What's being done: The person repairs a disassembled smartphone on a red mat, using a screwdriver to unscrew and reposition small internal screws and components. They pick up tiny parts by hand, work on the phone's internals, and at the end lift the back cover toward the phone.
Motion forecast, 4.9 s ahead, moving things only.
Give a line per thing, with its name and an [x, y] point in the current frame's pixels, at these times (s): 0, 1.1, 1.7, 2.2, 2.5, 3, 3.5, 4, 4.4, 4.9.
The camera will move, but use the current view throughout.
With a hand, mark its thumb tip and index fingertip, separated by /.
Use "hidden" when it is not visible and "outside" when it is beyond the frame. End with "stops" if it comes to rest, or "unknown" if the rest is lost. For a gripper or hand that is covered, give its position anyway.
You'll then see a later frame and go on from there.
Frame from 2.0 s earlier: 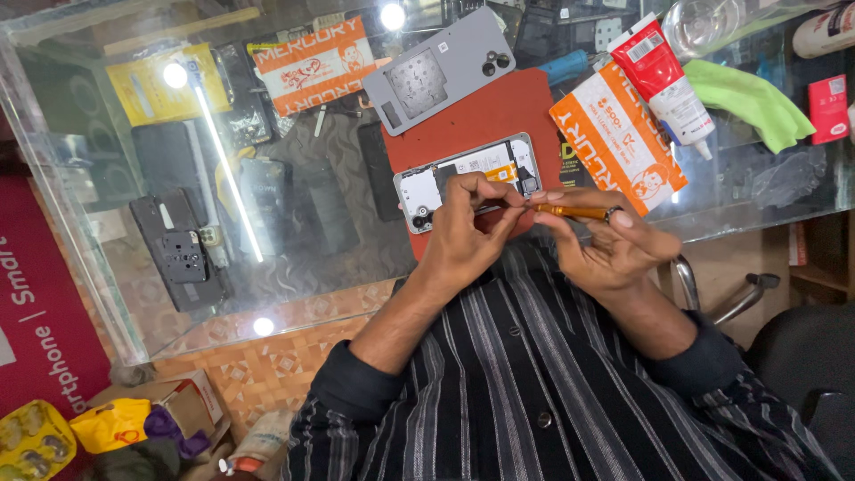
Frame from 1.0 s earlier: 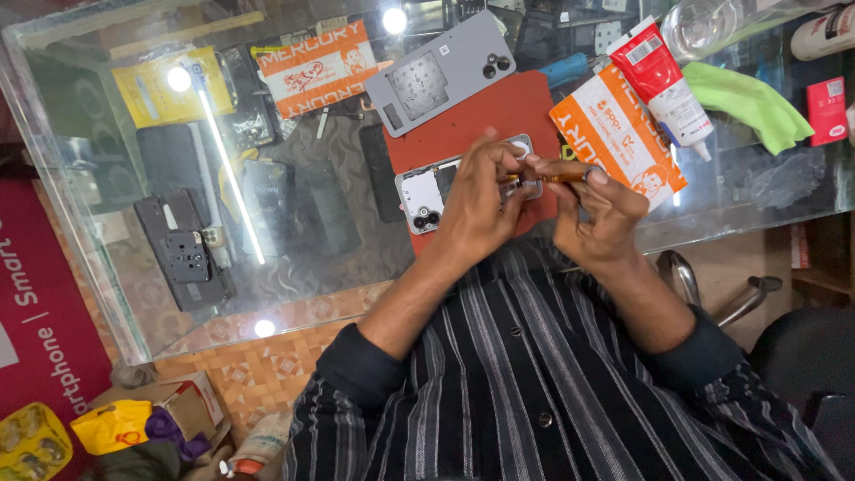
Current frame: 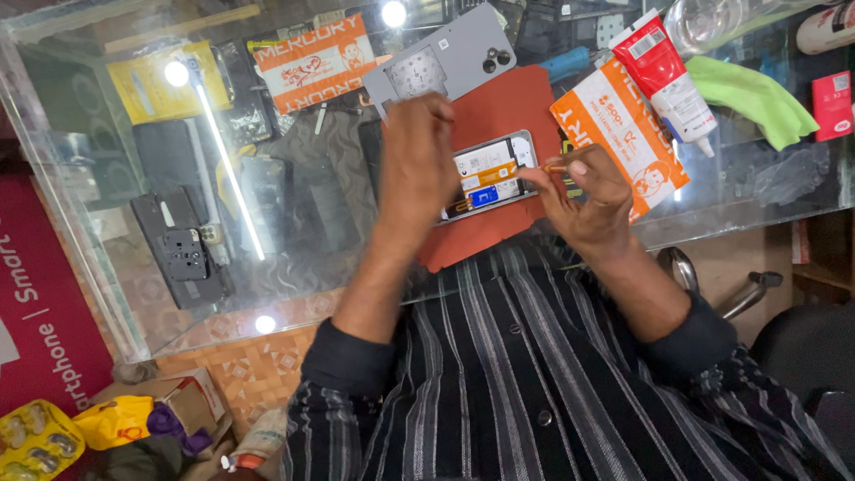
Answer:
orange precision screwdriver: [558, 168] [553, 173] [554, 167] [564, 163] [568, 183] [552, 185] [550, 134] [550, 133] [547, 139] [544, 131]
left hand: [441, 128]/[443, 113] [438, 116]/[430, 108] [486, 183]/[466, 165] [501, 194]/[478, 170] [506, 194]/[478, 170] [506, 190]/[479, 168] [504, 154]/[492, 116] [506, 149]/[492, 115] [396, 91]/[394, 77] [423, 87]/[419, 89]
right hand: [527, 166]/[578, 157] [526, 171]/[568, 167] [527, 166]/[570, 158] [545, 172]/[601, 150] [546, 191]/[608, 183] [534, 195]/[585, 184] [544, 143]/[575, 127] [526, 149]/[573, 130] [535, 140]/[565, 121] [537, 145]/[562, 127]

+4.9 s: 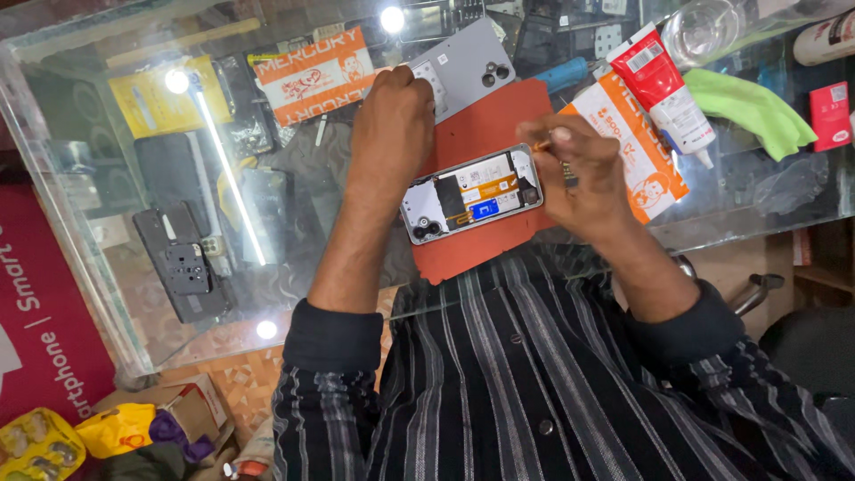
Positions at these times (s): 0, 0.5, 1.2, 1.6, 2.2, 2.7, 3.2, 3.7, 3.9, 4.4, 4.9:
orange precision screwdriver: [544, 144] [546, 151] [544, 147] [542, 145] [539, 154] [537, 150] [601, 148] [590, 205] [587, 205] [553, 186] [545, 163]
left hand: [423, 99]/[420, 101] [423, 108]/[415, 95] [492, 167]/[481, 159] [488, 167]/[475, 158] [484, 166]/[471, 159] [469, 164]/[458, 158] [493, 190]/[466, 185] [528, 216]/[492, 202] [527, 212]/[491, 198] [523, 185]/[493, 166] [515, 169]/[499, 142]
right hand: [537, 157]/[562, 141] [527, 148]/[561, 140] [535, 149]/[561, 137] [535, 151]/[558, 140] [532, 161]/[555, 150] [530, 158]/[555, 145] [570, 164]/[637, 140] [566, 213]/[630, 199] [565, 211]/[623, 197] [547, 194]/[570, 186] [541, 171]/[567, 156]

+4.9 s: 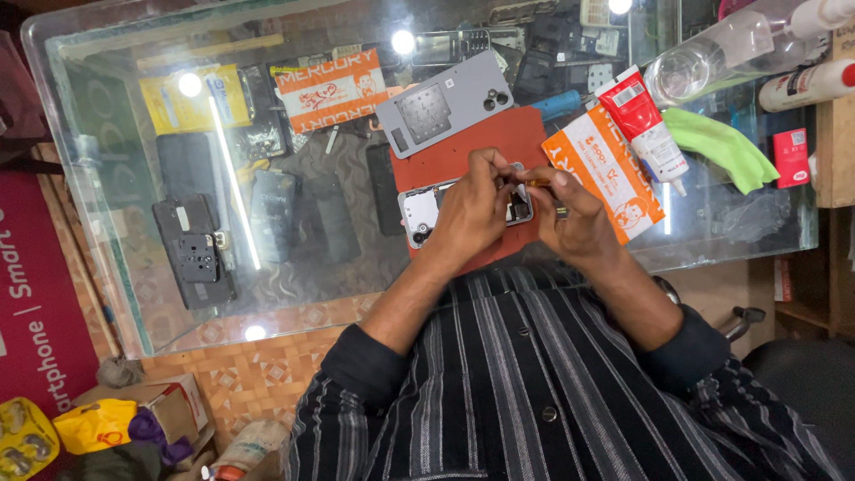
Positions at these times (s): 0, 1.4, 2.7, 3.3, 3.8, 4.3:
orange precision screwdriver: [537, 182] [537, 186] [532, 187] [529, 181] [541, 177] [595, 169]
left hand: [509, 186]/[496, 161] [521, 230]/[511, 188] [398, 130]/[402, 111] [408, 118]/[402, 113] [464, 196]/[457, 191] [498, 229]/[475, 219]
right hand: [533, 189]/[556, 175] [516, 184]/[551, 178] [519, 185]/[547, 180] [524, 195]/[547, 186] [528, 192]/[559, 177] [569, 173]/[637, 160]

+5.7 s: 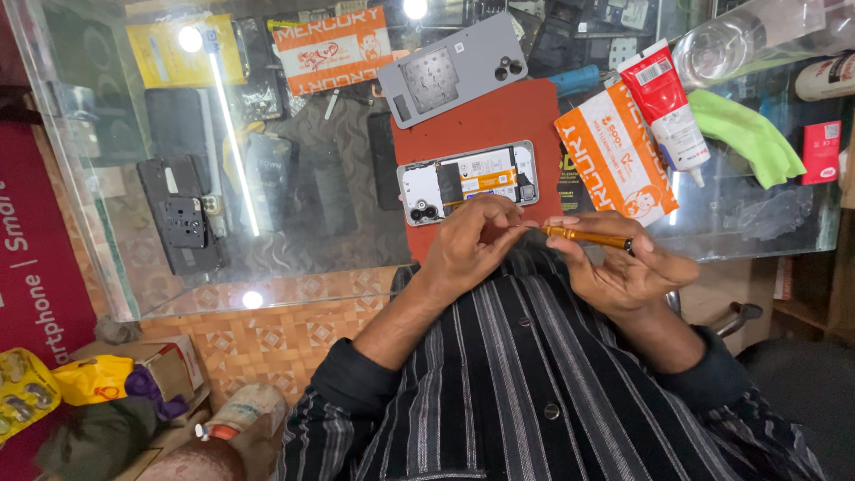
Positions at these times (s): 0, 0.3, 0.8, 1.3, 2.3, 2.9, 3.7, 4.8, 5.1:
orange precision screwdriver: [585, 237] [588, 244] [594, 235] [592, 243] [560, 187] [551, 138] [558, 135] [559, 138] [550, 142]
left hand: [525, 228]/[499, 220] [530, 236]/[501, 228] [527, 223]/[513, 212] [530, 228]/[513, 216] [528, 191]/[522, 169] [503, 163]/[519, 140] [486, 156]/[500, 133] stops
right hand: [559, 233]/[631, 240] [560, 243]/[627, 239] [565, 230]/[639, 243] [557, 241]/[596, 227] [554, 190]/[588, 186] [546, 147]/[573, 128] [549, 145]/[583, 127] [549, 148]/[578, 131] [530, 148]/[567, 136]

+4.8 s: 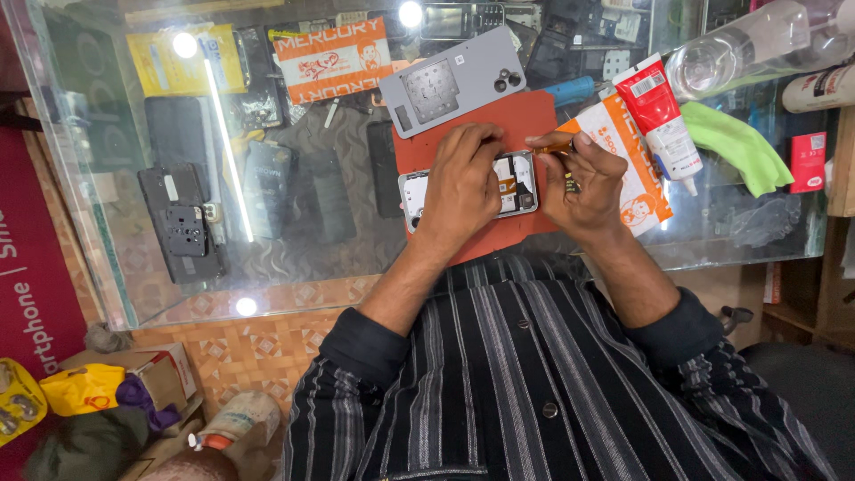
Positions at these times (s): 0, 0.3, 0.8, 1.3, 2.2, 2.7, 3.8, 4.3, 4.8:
orange precision screwdriver: [556, 147] [547, 151] [544, 152] [539, 152] [544, 153] [544, 148] [523, 263] [479, 260] [446, 203]
left hand: [484, 170]/[499, 149] [485, 171]/[499, 146] [417, 101]/[413, 83] [424, 101]/[418, 102] [419, 131]/[409, 127] [400, 201]/[371, 194] [472, 268]/[438, 282] [455, 250]/[430, 259] [413, 224]/[409, 215]
right hand: [546, 157]/[575, 141] [528, 157]/[565, 146] [527, 150]/[560, 140] [528, 158]/[552, 141] [527, 150]/[561, 141] [531, 148]/[562, 142] [510, 275]/[523, 251] [475, 264]/[472, 251] [456, 206]/[456, 194]

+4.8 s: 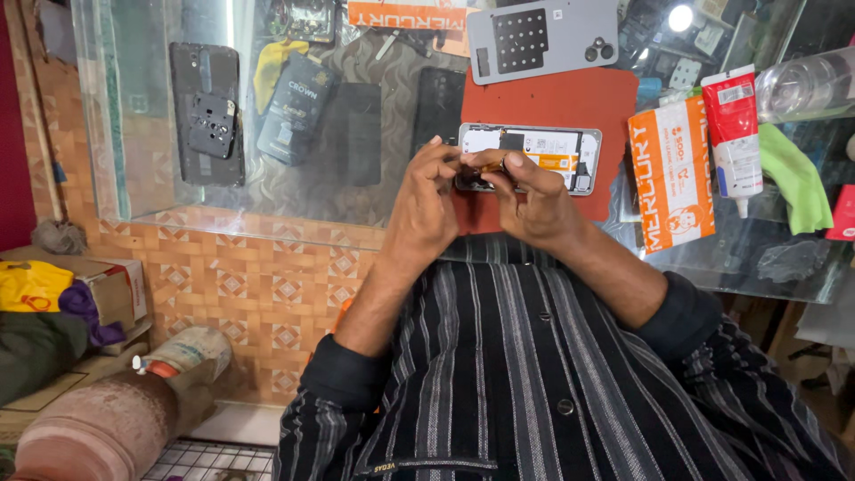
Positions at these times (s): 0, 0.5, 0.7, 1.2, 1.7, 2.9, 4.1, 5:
orange precision screwdriver: [489, 166] [484, 167] [471, 166] [468, 177] [475, 179] [471, 186] [686, 173] [717, 218]
left hand: [443, 181]/[447, 168] [465, 178]/[448, 160] [474, 194]/[437, 127] [479, 190]/[435, 134] [472, 188]/[435, 139] [463, 185]/[436, 138] [496, 175]/[480, 113] [478, 45]/[480, 32]
right hand: [492, 173]/[509, 156] [472, 177]/[502, 158] [472, 182]/[488, 164] [464, 196]/[489, 174] [454, 186]/[476, 175] [457, 194]/[465, 189] [640, 172]/[739, 178] [676, 216]/[764, 235]

